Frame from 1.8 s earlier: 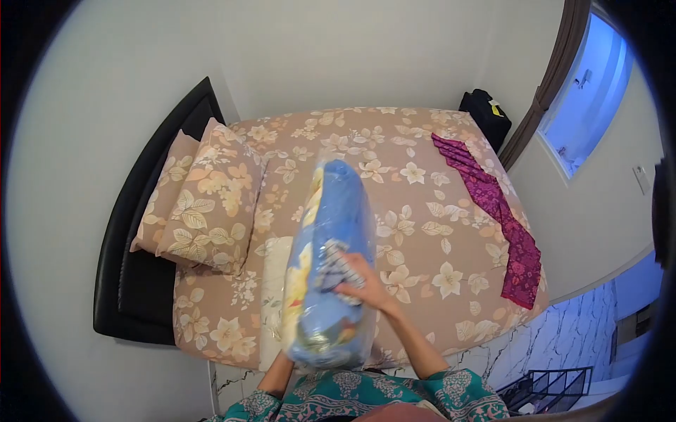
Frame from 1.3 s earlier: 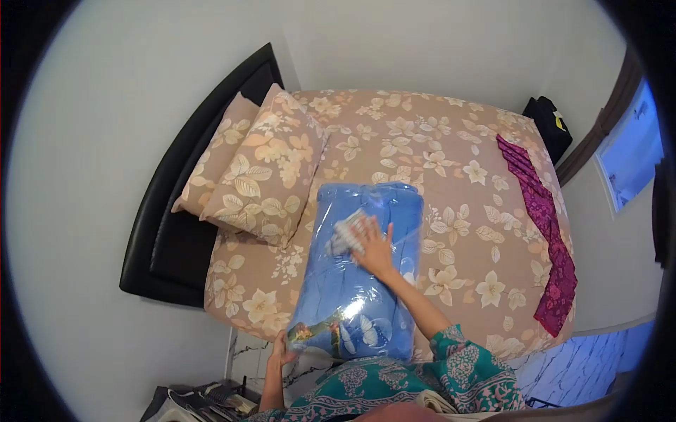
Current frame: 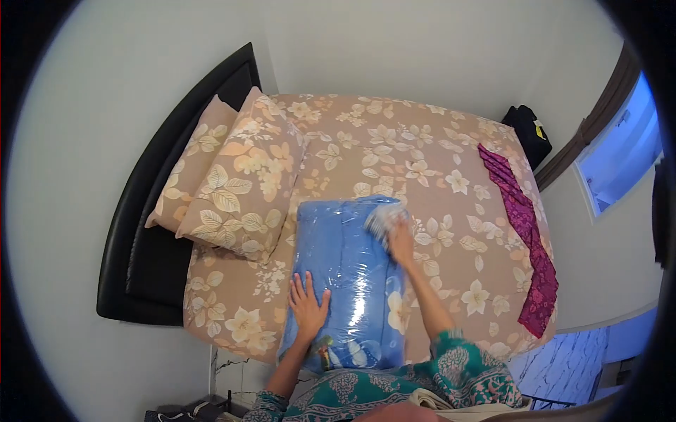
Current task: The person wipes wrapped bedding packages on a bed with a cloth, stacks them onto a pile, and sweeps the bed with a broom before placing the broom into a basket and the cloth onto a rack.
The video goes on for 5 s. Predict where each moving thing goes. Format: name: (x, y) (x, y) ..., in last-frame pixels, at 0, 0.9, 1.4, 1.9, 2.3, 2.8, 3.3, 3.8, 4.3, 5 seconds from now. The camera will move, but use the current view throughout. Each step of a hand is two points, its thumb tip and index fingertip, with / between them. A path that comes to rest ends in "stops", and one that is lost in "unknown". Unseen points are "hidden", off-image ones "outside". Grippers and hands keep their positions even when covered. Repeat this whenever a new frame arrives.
blue floral bedding package: (346, 283) (357, 294) (361, 293) (361, 293) (357, 293) (355, 294) (344, 302) (349, 300) (353, 289) (354, 283)
checkered wiping cloth: (386, 220) (392, 284) (397, 324) (383, 313) (400, 231) (348, 306) (289, 341) (383, 289) (395, 262) (406, 232)
left hand: (328, 293)/(307, 274) (330, 293)/(310, 274) (366, 304)/(354, 280) (360, 302)/(351, 280) (359, 301)/(351, 280) (313, 322)/(302, 304) (260, 338)/(258, 326) (332, 313)/(315, 294) (324, 283)/(301, 268) (318, 283)/(299, 268)
right hand: (385, 235)/(386, 217) (387, 309)/(387, 287) (391, 338)/(397, 317) (378, 326)/(383, 305) (384, 245)/(393, 227) (354, 325)/(347, 304) (297, 355)/(280, 341) (385, 310)/(384, 290) (391, 283)/(397, 263) (403, 241)/(404, 236)

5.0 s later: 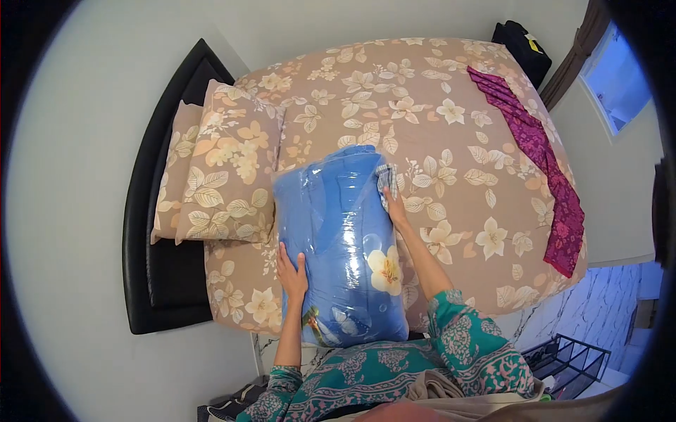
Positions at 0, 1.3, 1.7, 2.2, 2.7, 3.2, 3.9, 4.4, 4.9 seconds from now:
blue floral bedding package: (340, 248) (366, 224) (287, 267) (311, 269) (346, 274) (352, 271) (396, 406) outside outside
checkered wiping cloth: (387, 181) hidden (416, 255) stops
left hand: (301, 255)/(281, 244) (326, 258)/(331, 251) (249, 269)/(245, 251) (284, 303)/(281, 291) (268, 286)/(262, 284) (263, 261)/(279, 264) (310, 275)/(352, 277) unknown
right hand: (385, 192)/(390, 185) (380, 246)/(389, 194) (283, 307)/(279, 265) (353, 224)/(356, 226) (420, 243)/(430, 226) (447, 250)/(433, 252) outside outside outside

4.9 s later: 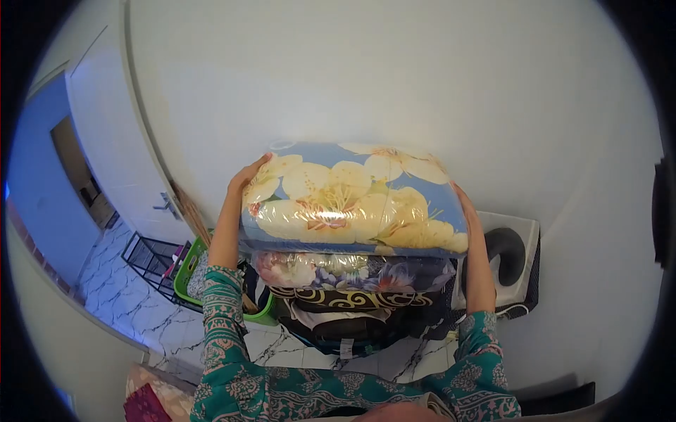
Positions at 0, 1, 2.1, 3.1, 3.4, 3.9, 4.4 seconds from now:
blue floral bedding package: (354, 200) (342, 202) (410, 195) stops
left hand: (271, 154)/(278, 172) (328, 197)/(313, 174) outside outside outside outside outside
right hand: (451, 180)/(439, 183) (346, 202)/(356, 179) outside outside outside outside outside

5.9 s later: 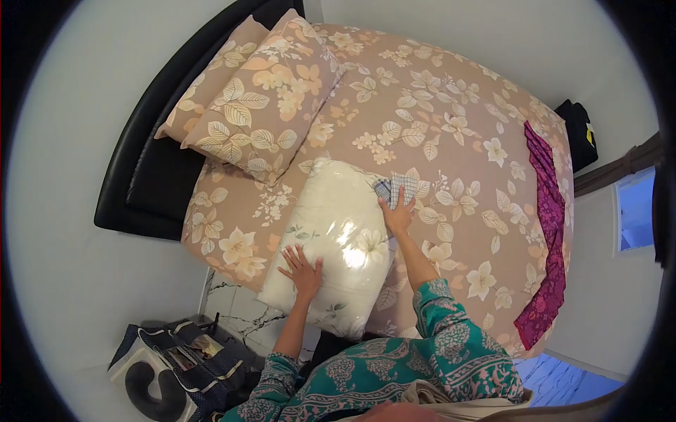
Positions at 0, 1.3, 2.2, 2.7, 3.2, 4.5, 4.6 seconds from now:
white floral bedding package: (333, 248) (341, 247) (351, 243) (435, 280) (447, 284) stops
checkered wiping cloth: (395, 190) (295, 201) (396, 240) (489, 289) (479, 314) (419, 281) (435, 258)
left hand: (321, 258)/(295, 246) (271, 274)/(263, 270) (309, 254)/(308, 250) (438, 350)/(447, 307) (424, 338)/(432, 299) (383, 280)/(382, 263) (382, 283)/(381, 266)
right hand: (378, 202)/(401, 188) (301, 218)/(299, 194) (390, 248)/(406, 231) (471, 297)/(488, 272) (468, 317)/(483, 304) (416, 287)/(409, 275) (425, 272)/(421, 259)

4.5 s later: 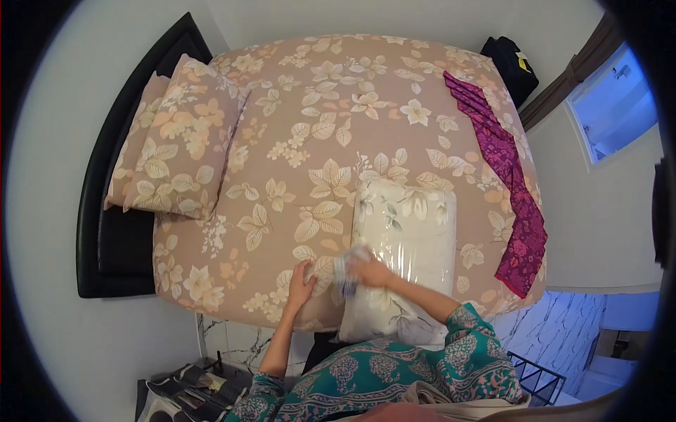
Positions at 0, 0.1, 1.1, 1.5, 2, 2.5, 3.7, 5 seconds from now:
checkered wiping cloth: (352, 268) (359, 240) (357, 327) (420, 322) (449, 306) (443, 209) (449, 217) (406, 331)
right hand: (359, 274)/(348, 264) (361, 257)/(352, 245) (351, 336)/(361, 325) (404, 324)/(419, 325) (430, 307)/(443, 306) (430, 214)/(442, 211) (436, 227)/(448, 214) (397, 339)/(406, 324)

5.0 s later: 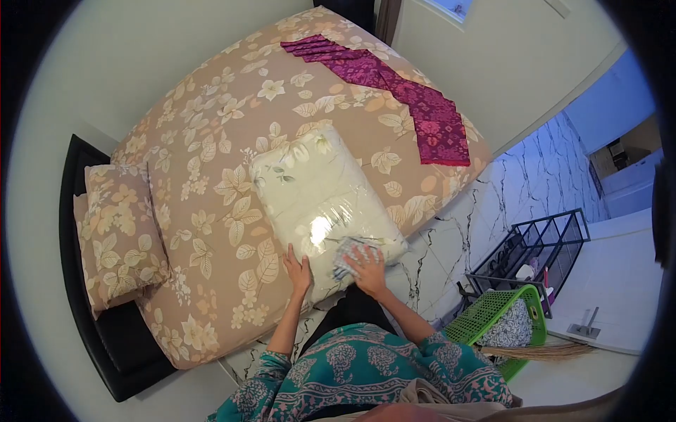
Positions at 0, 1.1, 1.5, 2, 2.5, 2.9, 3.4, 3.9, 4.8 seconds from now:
white floral bedding package: (325, 209) (322, 207) (279, 198) (323, 169) (349, 188) (355, 190) (360, 206) (411, 284) hidden
checkered wiping cloth: (354, 256) (388, 194) stops
left hand: (305, 255)/(289, 244) (283, 223)/(290, 229) (258, 193)/(241, 194) (313, 187)/(309, 173) (317, 141)/(309, 130) (329, 120)/(314, 118) (297, 170)/(285, 171) (291, 207)/(299, 184) unknown
right hand: (354, 269)/(347, 250) (374, 182)/(366, 199) (329, 193)/(323, 204) (371, 180)/(354, 188) (421, 232)/(407, 226) (378, 253)/(367, 248) (434, 241)/(418, 235) (482, 386)/(471, 359) unknown

